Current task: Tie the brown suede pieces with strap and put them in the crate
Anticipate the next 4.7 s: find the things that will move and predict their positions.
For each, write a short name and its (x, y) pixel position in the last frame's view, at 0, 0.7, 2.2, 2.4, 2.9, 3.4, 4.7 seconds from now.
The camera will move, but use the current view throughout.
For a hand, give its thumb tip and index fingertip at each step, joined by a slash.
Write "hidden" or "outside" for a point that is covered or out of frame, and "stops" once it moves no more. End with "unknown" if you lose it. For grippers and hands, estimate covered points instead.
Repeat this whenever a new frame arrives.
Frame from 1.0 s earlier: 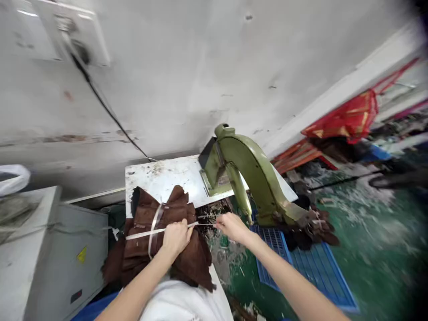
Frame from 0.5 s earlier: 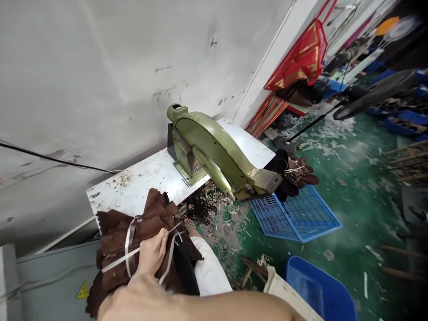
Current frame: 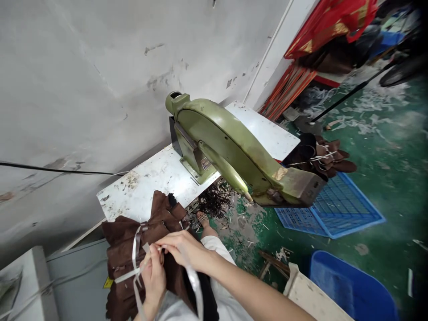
white strap: (148, 257) (141, 260) (131, 277) (127, 276) (130, 274) (138, 275) (124, 275)
left hand: (155, 246)/(161, 257) (140, 252)/(146, 235) (128, 263)/(135, 287) (102, 268)/(126, 265) (98, 291)/(104, 293) (114, 296)/(119, 310) (116, 265)/(129, 272)
right hand: (164, 246)/(153, 247) (159, 251)/(146, 254) (139, 268)/(146, 269) (138, 269)/(147, 268) (153, 253)/(164, 256) (158, 250)/(163, 253) (116, 281)/(132, 268)

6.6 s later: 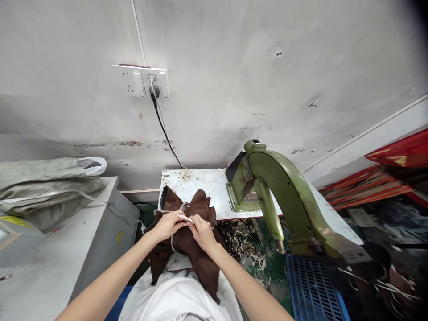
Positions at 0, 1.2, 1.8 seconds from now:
white strap: (185, 219) (174, 249) (187, 234)
left hand: (188, 223)/(187, 223) (170, 228)/(171, 228) (163, 228)/(163, 226)
right hand: (189, 223)/(188, 225) (212, 228)/(202, 233) (167, 228)/(163, 226)

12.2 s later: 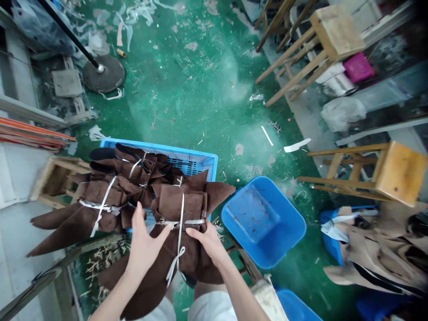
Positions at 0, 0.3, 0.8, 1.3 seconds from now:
left hand: (169, 222)/(156, 207) (176, 228)/(177, 225) (172, 233)/(174, 235) (157, 264)/(160, 240)
right hand: (188, 228)/(193, 215) (187, 228)/(191, 215) (183, 241)/(186, 224) (191, 247)/(191, 227)

